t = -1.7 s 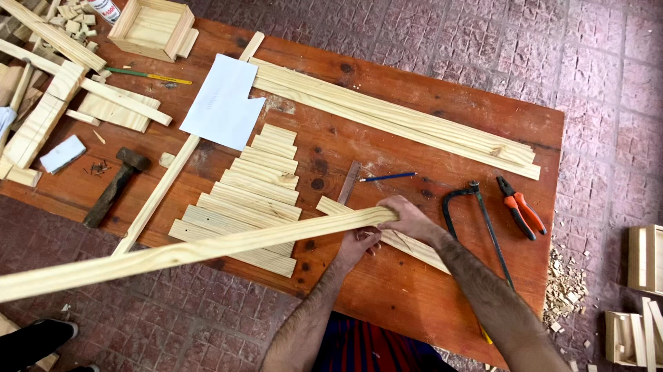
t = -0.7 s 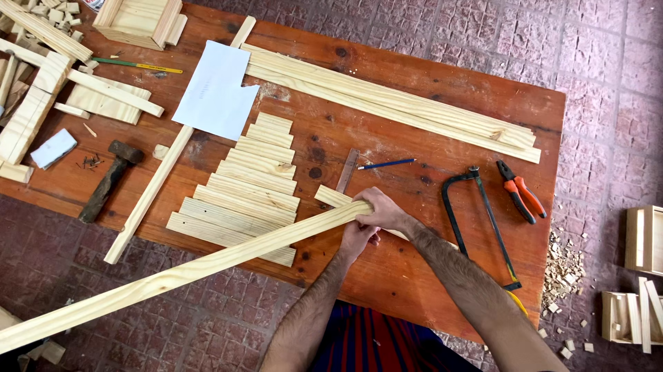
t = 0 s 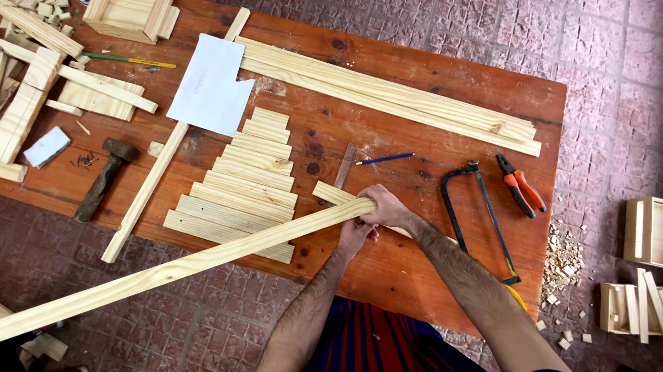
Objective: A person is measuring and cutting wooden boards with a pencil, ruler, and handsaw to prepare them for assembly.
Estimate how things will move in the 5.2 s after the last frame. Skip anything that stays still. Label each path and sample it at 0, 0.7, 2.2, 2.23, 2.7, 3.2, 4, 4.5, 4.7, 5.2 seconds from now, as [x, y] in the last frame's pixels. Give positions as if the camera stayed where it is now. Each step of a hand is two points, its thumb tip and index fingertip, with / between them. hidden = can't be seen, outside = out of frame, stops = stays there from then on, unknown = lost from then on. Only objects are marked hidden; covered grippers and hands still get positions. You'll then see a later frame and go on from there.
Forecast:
long pine board: [181, 268] [174, 288] [193, 302] [193, 303] [165, 289] [166, 266] [374, 82] [391, 87] stops
short pine board: [334, 194] [334, 194] [334, 194] [334, 194] [334, 194] [334, 194] [334, 194] [334, 194] [334, 194] [386, 211]
left hand: [374, 220]/[376, 221] [371, 221]/[374, 220] [328, 258]/[329, 249] [327, 259]/[328, 250] [368, 216]/[367, 204] [372, 214]/[370, 202] [369, 212]/[347, 192] [370, 210]/[349, 192] [370, 213]/[347, 192] [358, 208]/[347, 193]
right hand: [361, 222]/[357, 198] [349, 223]/[340, 199] [334, 223]/[319, 205] [334, 223]/[319, 205] [335, 219]/[322, 199] [346, 211]/[335, 188] [497, 143]/[502, 125] [504, 135]/[530, 110] [431, 189]/[431, 169] [401, 235]/[408, 212]

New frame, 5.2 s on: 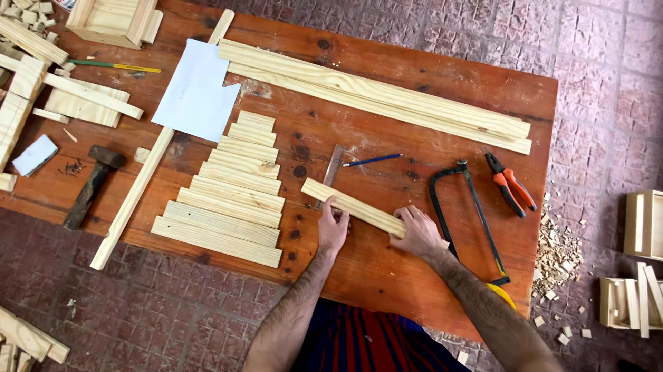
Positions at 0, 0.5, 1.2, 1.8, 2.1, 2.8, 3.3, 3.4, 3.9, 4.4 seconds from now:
short pine board: [373, 215] [351, 204] [353, 206] [361, 204] [363, 192] [372, 204] [373, 198] [373, 198] [360, 204] [357, 216]
left hand: [345, 212]/[335, 197] [354, 198]/[341, 189] [347, 181]/[372, 189] [368, 194]/[374, 210] [364, 199]/[366, 207] [356, 214]/[348, 223] [349, 208]/[345, 217] [348, 207]/[345, 217] [368, 209]/[359, 196] [374, 223]/[358, 206]
right hand: [389, 239]/[395, 216] [373, 237]/[383, 217] [381, 193]/[384, 182] [386, 155]/[387, 152] [400, 143]/[404, 144] [456, 140]/[443, 154] [449, 141]/[439, 147] [450, 143]/[434, 146] [440, 163]/[423, 163] [435, 181]/[423, 178]

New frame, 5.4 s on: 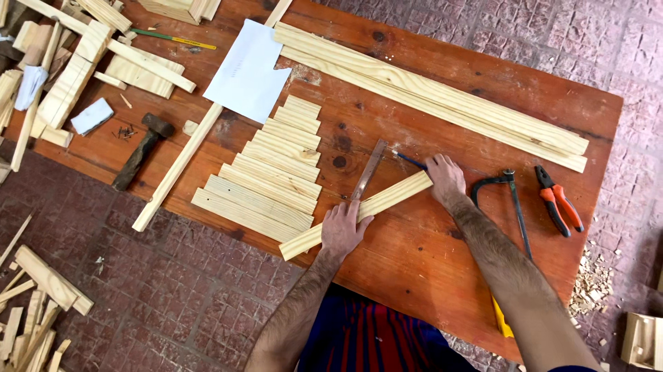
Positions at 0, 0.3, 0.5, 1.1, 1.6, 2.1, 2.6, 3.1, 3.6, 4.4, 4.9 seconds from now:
short pine board: [359, 214] [373, 212] [381, 213] [390, 211] [394, 213] [396, 209] [396, 210] [396, 210] [396, 210] [390, 204] [391, 206]
blue pencil: [416, 163] [457, 164] [474, 173] [457, 220] [459, 225] [459, 221] [460, 222] [462, 224] [460, 224] [491, 217] [512, 235]
left hand: [372, 218]/[358, 199] [386, 218]/[373, 199] [396, 221]/[385, 202] [402, 226]/[403, 207] [402, 228]/[406, 210] [403, 223]/[409, 208] [405, 224]/[410, 207] [405, 224]/[410, 207] [424, 233]/[429, 216] [415, 228]/[425, 216] [417, 229]/[424, 216]
right hand: [429, 175]/[428, 167] [454, 177]/[454, 171] [460, 186]/[456, 179] [444, 234]/[448, 230] [449, 238]/[450, 233] [449, 232]/[454, 228] [450, 234]/[454, 228] [450, 236]/[455, 231] [449, 236]/[451, 227] [478, 217]/[468, 211] [487, 228]/[495, 226]

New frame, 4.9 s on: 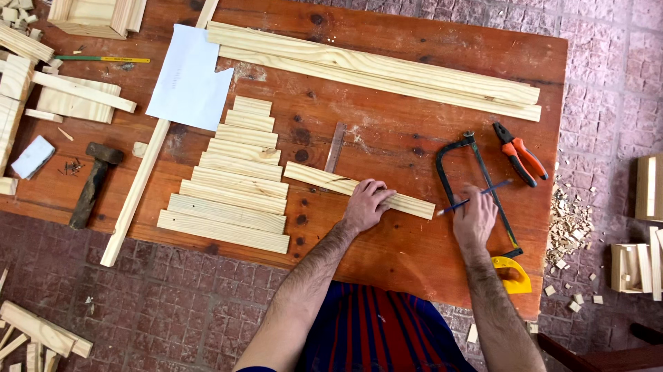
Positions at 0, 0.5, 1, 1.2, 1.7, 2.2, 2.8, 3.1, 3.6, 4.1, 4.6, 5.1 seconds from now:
short pine board: [359, 190] [360, 191] [363, 196] [364, 199] [364, 205] stops
blue pencil: [472, 197] [465, 197] [458, 182] [451, 176] [328, 161] [338, 160] [356, 158] [458, 158] [492, 233] [463, 239] [458, 238] [457, 237]
clear plastic ruler: [335, 150] [335, 150] [335, 150] [335, 150] [335, 150] [338, 176] [386, 179] [416, 181] [439, 215] [413, 219] stops
hacksaw with yellow handle: [482, 207] [482, 207] [476, 193] [472, 186] stops
left hand: [390, 208]/[394, 194] [390, 208]/[393, 193] [392, 214]/[397, 199] [395, 217]/[397, 203] [397, 220]/[396, 210] [398, 220]/[396, 209] [399, 221]/[400, 206] [401, 213]/[395, 202] [409, 225]/[415, 204] [380, 219]/[381, 208] [386, 229]/[389, 214] [388, 215]/[390, 209]
right hand: [453, 194]/[461, 190] [446, 205]/[458, 200] [440, 193]/[448, 189] [433, 186]/[442, 180] [334, 169]/[322, 160] [342, 173]/[335, 162] [351, 169]/[352, 165] [433, 159]/[450, 156] [472, 217]/[490, 231] [444, 229]/[456, 237] [440, 227]/[451, 234] [438, 228]/[449, 235]

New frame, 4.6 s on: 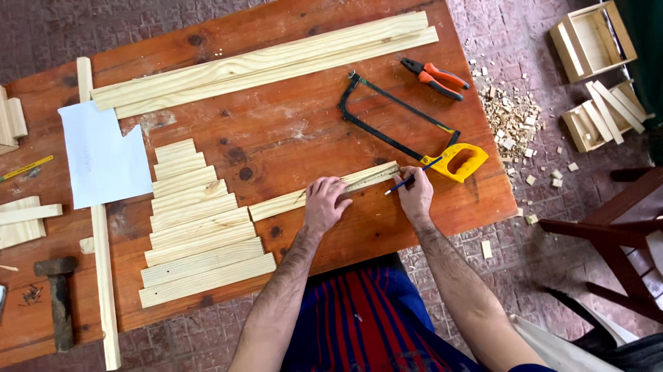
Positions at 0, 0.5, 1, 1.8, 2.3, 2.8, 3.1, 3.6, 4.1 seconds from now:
short pine board: [324, 191] [324, 191] [323, 192] [324, 193] [318, 181] [315, 178] [315, 178] [302, 172] [299, 171]
blue pencil: [414, 176] [412, 176] [403, 177] [391, 187] [391, 187] [391, 187] [392, 187] [407, 192] [394, 182]
clear plastic ruler: [370, 179] [369, 178] [367, 179] [354, 198] [345, 193] [340, 190] [342, 192] [366, 185] [377, 181]
left hand: [350, 200]/[346, 185] [346, 186]/[345, 180] [355, 191]/[342, 177] [351, 197]/[352, 185] [342, 187]/[344, 178] [336, 185]/[339, 176] [338, 186]/[338, 174] [327, 184]/[324, 173] [354, 193]/[357, 177]
right hand: [395, 174]/[407, 176] [393, 176]/[405, 178] [386, 184]/[394, 176] [378, 197]/[381, 185] [374, 191]/[381, 184] [374, 190]/[380, 186] [376, 190]/[382, 187] [397, 192]/[399, 189] [384, 185]/[383, 181]

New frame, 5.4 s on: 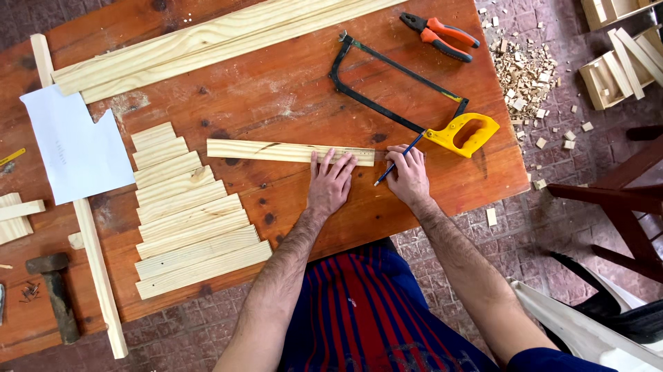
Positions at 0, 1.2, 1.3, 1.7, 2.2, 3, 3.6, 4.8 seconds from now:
blue pencil: [400, 158] [378, 139] [382, 140] [380, 137] [407, 131] [381, 130] stops
clear plastic ruler: [377, 157] [391, 137] [376, 120] [376, 120] [376, 120] [376, 120] hidden hidden
right hand: [390, 163]/[388, 159] [356, 138]/[354, 133] [358, 137]/[347, 135] [351, 143]/[350, 137] [382, 126]/[375, 127] [351, 142]/[351, 136] stops

